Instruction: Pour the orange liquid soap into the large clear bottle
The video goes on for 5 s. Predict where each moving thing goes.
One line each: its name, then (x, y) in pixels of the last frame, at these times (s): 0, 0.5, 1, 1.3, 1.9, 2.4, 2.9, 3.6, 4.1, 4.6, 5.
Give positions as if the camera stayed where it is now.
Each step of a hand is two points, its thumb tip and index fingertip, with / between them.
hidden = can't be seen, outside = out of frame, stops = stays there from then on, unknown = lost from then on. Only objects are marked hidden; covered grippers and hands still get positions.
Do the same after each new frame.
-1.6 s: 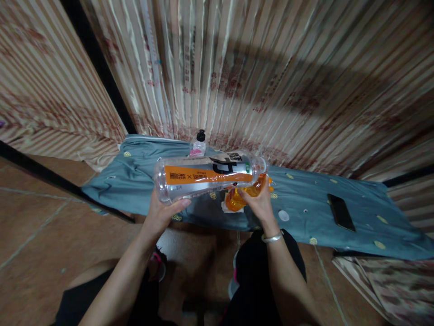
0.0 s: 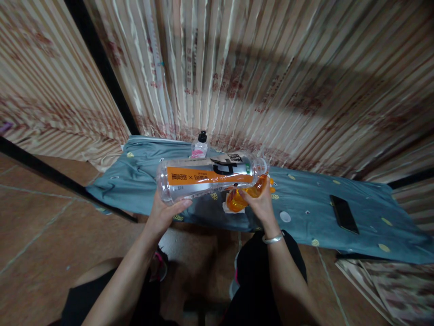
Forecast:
large clear bottle with orange label: (210, 175) (211, 173) (211, 171) (211, 170) (209, 171) (209, 171) (207, 171) (209, 172) (206, 169) stops

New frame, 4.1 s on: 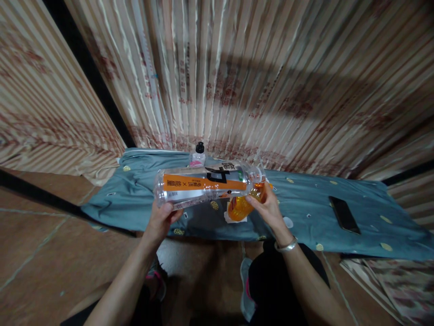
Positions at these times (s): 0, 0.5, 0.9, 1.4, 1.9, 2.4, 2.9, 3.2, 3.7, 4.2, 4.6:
left hand: (174, 202)/(181, 193) (172, 201)/(178, 190) (173, 200)/(181, 192) (172, 201)/(179, 203) (172, 201)/(180, 199) (173, 201)/(182, 197) (174, 200)/(183, 196) (175, 201)/(183, 195) (174, 201)/(180, 194) (175, 200)/(180, 198) (174, 201)/(180, 201)

